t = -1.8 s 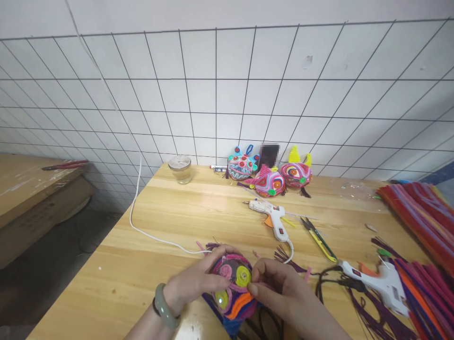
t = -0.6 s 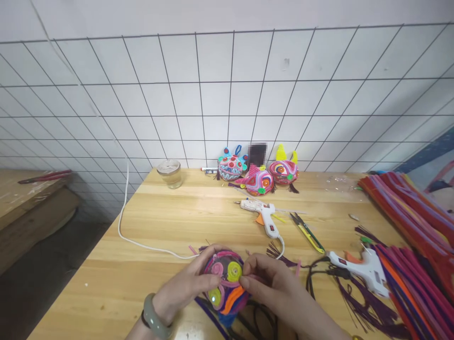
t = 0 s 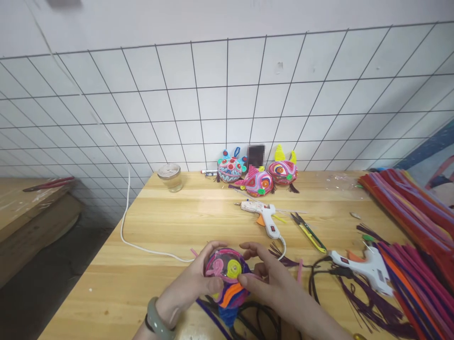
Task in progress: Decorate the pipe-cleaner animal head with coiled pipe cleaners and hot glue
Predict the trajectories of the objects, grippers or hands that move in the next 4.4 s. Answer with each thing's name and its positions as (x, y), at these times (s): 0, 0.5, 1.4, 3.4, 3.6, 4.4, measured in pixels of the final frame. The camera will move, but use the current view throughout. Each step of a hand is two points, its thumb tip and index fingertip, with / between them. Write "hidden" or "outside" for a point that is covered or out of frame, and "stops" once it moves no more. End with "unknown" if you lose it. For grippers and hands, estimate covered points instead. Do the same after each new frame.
pipe-cleaner animal head with blue horns: (226, 278) (226, 269) (213, 255) (192, 238) (188, 235) (203, 253)
long pink pipe cleaner: (237, 281) (236, 275) (239, 264) (232, 248) (228, 245) (232, 291)
left hand: (226, 286)/(229, 247) (230, 275)/(226, 240) (215, 258)/(205, 227) (184, 233)/(182, 218) (179, 232)/(181, 219) (192, 262)/(197, 225)
right hand: (240, 277)/(239, 251) (238, 272)/(233, 248) (257, 257)/(258, 231) unknown

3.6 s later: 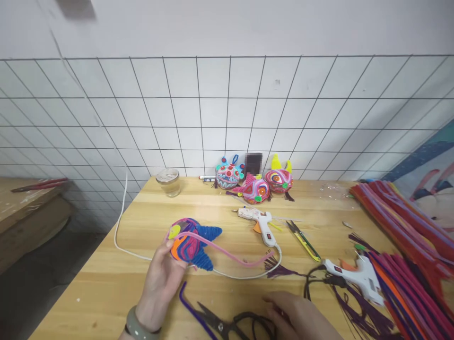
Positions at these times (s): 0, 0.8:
pipe-cleaner animal head with blue horns: (187, 241) (202, 260)
long pink pipe cleaner: (226, 252) (230, 299)
left hand: (178, 238)/(179, 225) (190, 268)/(196, 231)
right hand: (272, 309)/(259, 302) (264, 235)/(269, 236)

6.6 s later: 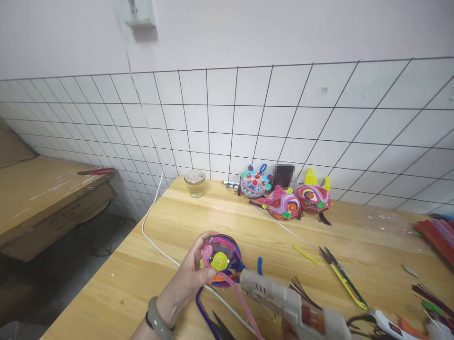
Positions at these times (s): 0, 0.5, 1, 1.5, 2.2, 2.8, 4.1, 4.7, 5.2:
pipe-cleaner animal head with blue horns: (221, 261) (221, 260) (220, 258) (221, 261) (228, 269) (235, 278) (238, 284) (238, 291) (238, 289)
long pink pipe cleaner: (245, 306) (245, 306) (244, 306) (252, 309) (250, 282) (252, 284) (252, 288) (253, 299) (255, 294)
worn white hot glue gun: hidden hidden (313, 274) (303, 264) (299, 262) stops
left hand: (217, 272)/(218, 236) (217, 271)/(218, 235) (213, 267)/(214, 233) (217, 267)/(217, 234) (230, 279)/(226, 242) (237, 290)/(235, 251) (236, 288)/(238, 255) (237, 304)/(239, 259) (239, 298)/(236, 255)

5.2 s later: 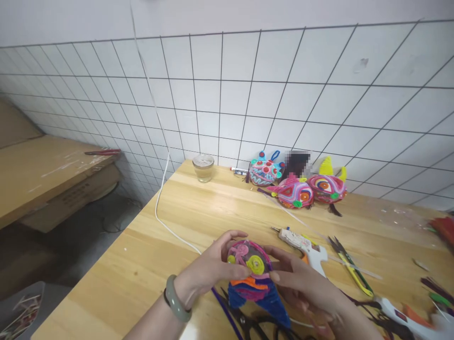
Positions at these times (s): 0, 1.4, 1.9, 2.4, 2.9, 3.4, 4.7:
pipe-cleaner animal head with blue horns: (249, 270) (263, 267) (268, 274) (255, 266) (246, 253) (249, 259) (240, 246)
long pink pipe cleaner: (267, 276) (280, 261) (287, 273) (273, 273) (261, 266) (266, 276) (255, 264)
left hand: (253, 279)/(247, 238) (235, 249)/(254, 235) (239, 307)/(258, 239) (251, 293)/(253, 232) (259, 276)/(243, 224) (261, 302)/(222, 213) (246, 248)/(221, 213)

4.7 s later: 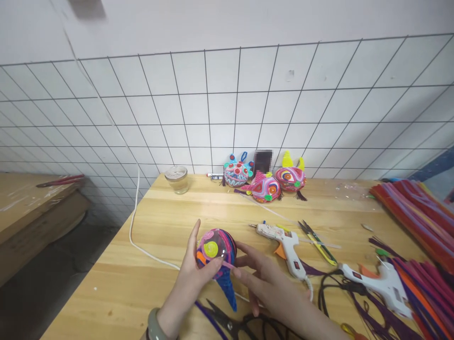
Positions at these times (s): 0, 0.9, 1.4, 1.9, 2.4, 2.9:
pipe-cleaner animal head with blue horns: (216, 253) (216, 255) (224, 260) (228, 264) (226, 260) (223, 259)
long pink pipe cleaner: (231, 267) (234, 274) (236, 280) (238, 275) (237, 273) (234, 281)
left hand: (220, 254)/(198, 223) (225, 263)/(198, 221) (228, 274)/(203, 224) (237, 284)/(209, 227) (233, 274)/(202, 225) (225, 276)/(200, 228)
right hand: (232, 267)/(228, 244) (236, 272)/(233, 276) (234, 285)/(237, 284) (236, 275)/(243, 280) (239, 274)/(241, 283) (246, 278)/(247, 286)

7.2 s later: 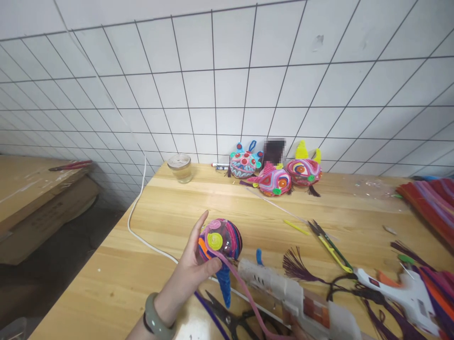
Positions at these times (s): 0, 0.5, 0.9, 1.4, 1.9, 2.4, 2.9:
long pink pipe cleaner: (248, 296) (246, 291) (243, 291) (245, 302) (236, 281) (230, 264) (230, 262)
left hand: (219, 258)/(205, 213) (217, 254)/(206, 213) (215, 249)/(206, 212) (213, 250)/(202, 211) (217, 255)/(204, 214) (219, 257)/(206, 215) (226, 271)/(206, 215)

